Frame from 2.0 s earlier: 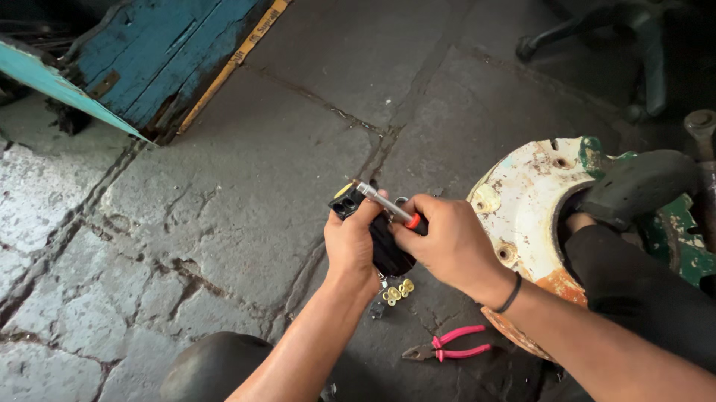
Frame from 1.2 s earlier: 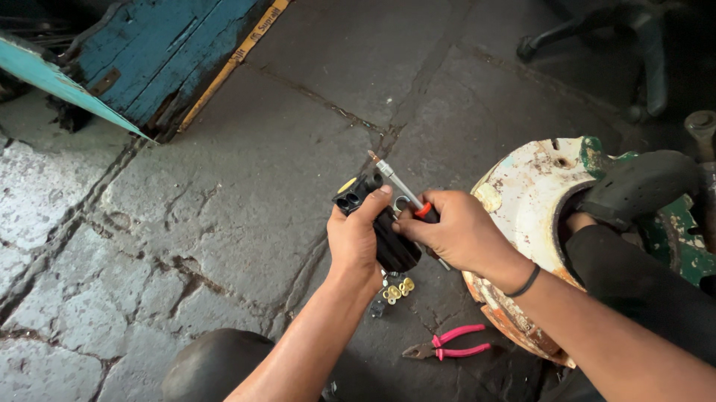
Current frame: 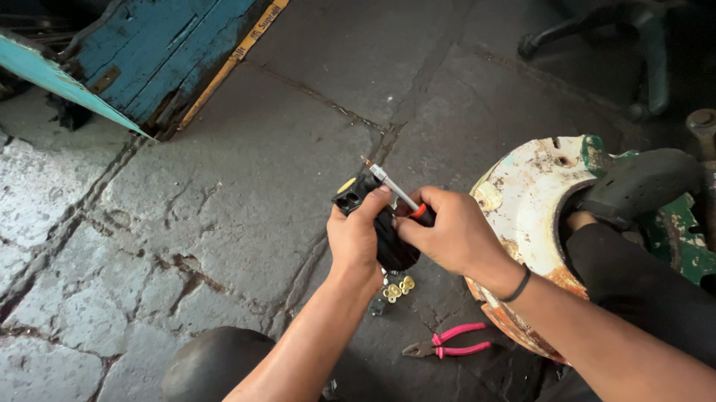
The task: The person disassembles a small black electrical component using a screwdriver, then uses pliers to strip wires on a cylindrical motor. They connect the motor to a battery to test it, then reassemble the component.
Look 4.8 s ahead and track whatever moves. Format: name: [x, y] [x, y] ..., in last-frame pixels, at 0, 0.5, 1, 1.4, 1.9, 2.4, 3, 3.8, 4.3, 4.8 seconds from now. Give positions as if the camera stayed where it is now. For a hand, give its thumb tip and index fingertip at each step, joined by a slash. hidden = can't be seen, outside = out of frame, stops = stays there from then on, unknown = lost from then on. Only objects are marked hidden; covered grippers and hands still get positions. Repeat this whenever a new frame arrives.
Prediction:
left hand: [382, 192]/[375, 190] [378, 188]/[369, 186] [375, 190]/[369, 188] [371, 191]/[363, 187] [375, 192]/[367, 186] [371, 188]/[361, 186] [372, 189]/[363, 191] [374, 189]/[365, 187] stops

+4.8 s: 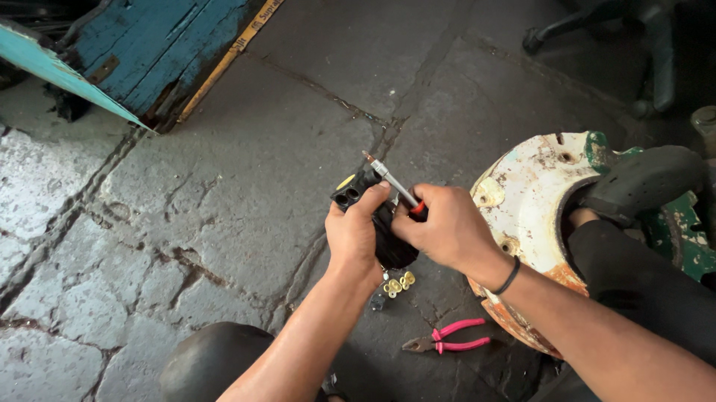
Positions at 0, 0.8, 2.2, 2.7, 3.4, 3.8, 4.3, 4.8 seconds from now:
black cylindrical motor component: [380, 222] [380, 227] [375, 226] [363, 210] [341, 193] [342, 181] [342, 190] [378, 192]
red and black screwdriver: [416, 208] [416, 208] [412, 209] [424, 197] [394, 285] [423, 274] [473, 216] [450, 219]
left hand: [381, 185]/[369, 182] [382, 192]/[372, 190] [376, 188]/[365, 188] [353, 169]/[341, 172] [320, 150]/[320, 159] [303, 154]/[315, 155] [306, 162]/[320, 155] [344, 165]/[364, 160]
right hand: [397, 213]/[419, 219] [400, 217]/[420, 218] [393, 221]/[406, 222] [405, 199]/[406, 208] [387, 291]/[391, 295] [415, 277]/[418, 284] [469, 232]/[449, 217] [450, 243]/[427, 212]

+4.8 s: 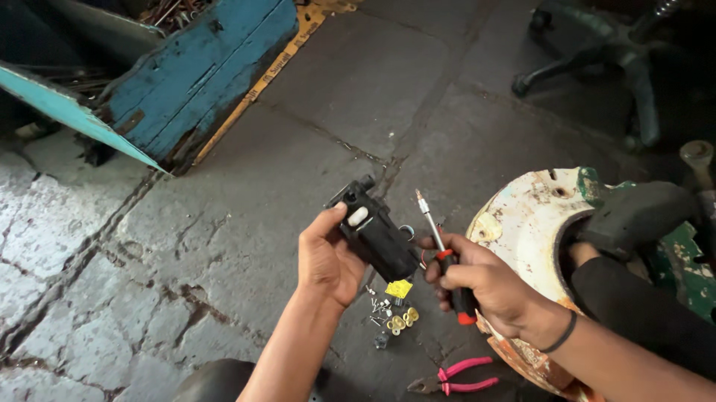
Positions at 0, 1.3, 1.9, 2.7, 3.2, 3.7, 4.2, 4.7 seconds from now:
black cylindrical motor component: [373, 232] [344, 242] [344, 245] [350, 246] [335, 238] [336, 241] [339, 241] [336, 246]
red and black screwdriver: [444, 255] [419, 282] [411, 282] [410, 286] [399, 273] [398, 272] stops
left hand: [339, 209]/[359, 203] [325, 202]/[319, 206] [325, 202]/[325, 207] [332, 212]/[324, 212] [312, 205]/[303, 210] [314, 209]/[306, 214] [316, 206]/[315, 210] [310, 213]/[333, 217]
right hand: [445, 278]/[422, 249] [433, 304]/[417, 267] [424, 300]/[409, 271] [414, 287]/[408, 313] [429, 277]/[403, 270] [413, 271]/[399, 272] [439, 251]/[403, 275] [414, 281]/[409, 257]

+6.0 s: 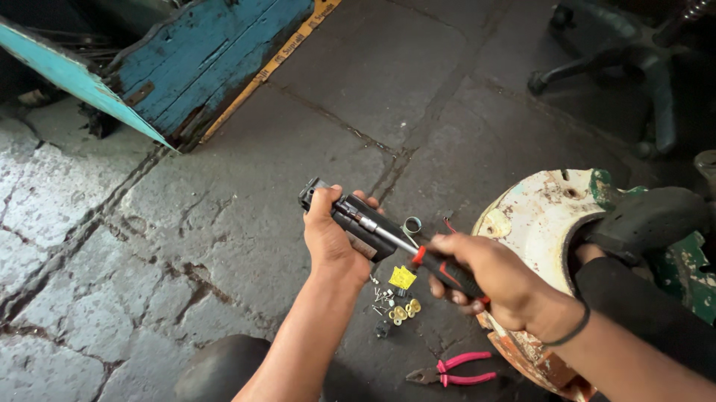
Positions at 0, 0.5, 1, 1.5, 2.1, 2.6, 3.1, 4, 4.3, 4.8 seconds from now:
black cylindrical motor component: [355, 223] [354, 225] [349, 221] [350, 220] [342, 221] [344, 219] [341, 218] [335, 218] [340, 217] [334, 216]
red and black screwdriver: [420, 256] [424, 245] [417, 255] [413, 249] [411, 241] [409, 248] [415, 239] [409, 236] [413, 236] [408, 231]
left hand: [336, 188]/[339, 191] [335, 188]/[333, 191] [328, 186]/[341, 190] [325, 186]/[350, 192] [317, 187]/[340, 191] [319, 187]/[328, 189] [319, 184]/[326, 186] [312, 184]/[318, 186] [316, 183]/[324, 185] [310, 183]/[315, 186]
right hand: [435, 244]/[417, 266] [432, 259]/[430, 234] [455, 257]/[409, 251] [438, 269]/[431, 245] [439, 254]/[417, 247] [460, 242]/[441, 275] [456, 228]/[421, 240] [440, 259]/[424, 234] [457, 223]/[426, 238] [452, 224]/[422, 231]

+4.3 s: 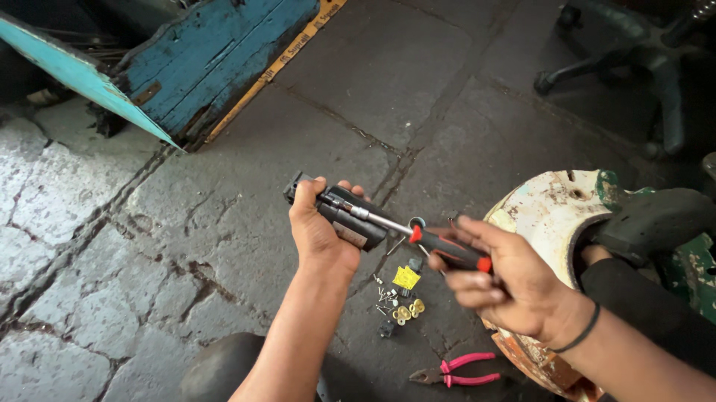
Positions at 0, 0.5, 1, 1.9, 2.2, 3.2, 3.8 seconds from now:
black cylindrical motor component: [342, 213] [336, 212] [330, 214] [325, 213] [331, 221] [389, 248] [391, 247]
red and black screwdriver: [416, 233] [411, 228] [408, 232] [407, 237] [412, 248] [434, 247] [432, 240]
left hand: [318, 178]/[326, 181] [312, 179]/[317, 182] [308, 181]/[312, 182] [304, 179]/[307, 182] [310, 188]/[315, 189] [391, 208]/[366, 215] [392, 210]/[368, 217]
right hand: [462, 220]/[429, 235] [456, 221]/[425, 228] [462, 222]/[426, 229] [449, 244]/[429, 242] [439, 264]/[423, 249] [411, 248]/[414, 241] [414, 243]/[426, 248]

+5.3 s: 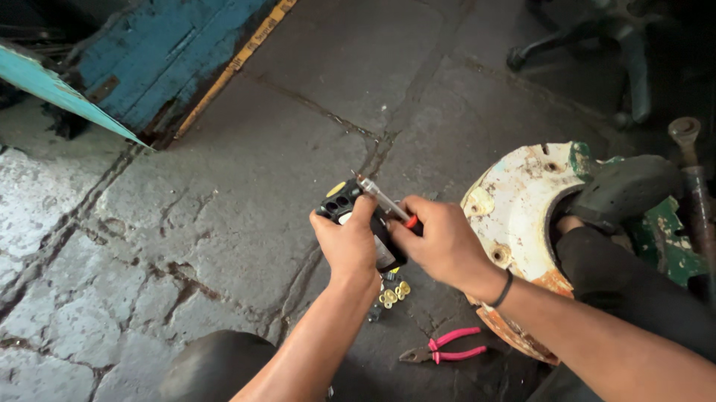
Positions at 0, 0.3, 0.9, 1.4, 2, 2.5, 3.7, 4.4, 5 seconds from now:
red and black screwdriver: [411, 221] [411, 216] [412, 217] [413, 213] [410, 214] [409, 213] [422, 226] [430, 230] [429, 238]
left hand: [367, 195]/[341, 197] [372, 189]/[345, 193] [371, 191]/[343, 193] [369, 186]/[341, 189] [370, 187]/[343, 195] [369, 187]/[343, 194] [358, 177]/[351, 187] [348, 169]/[346, 177] [301, 154]/[316, 173]
right hand: [391, 226]/[401, 224] [390, 224]/[400, 220] [391, 225]/[405, 223] [391, 222]/[402, 223] [390, 223]/[398, 224] [390, 225]/[395, 223] [383, 258]/[409, 224] [390, 260]/[416, 227] [388, 272]/[414, 233]

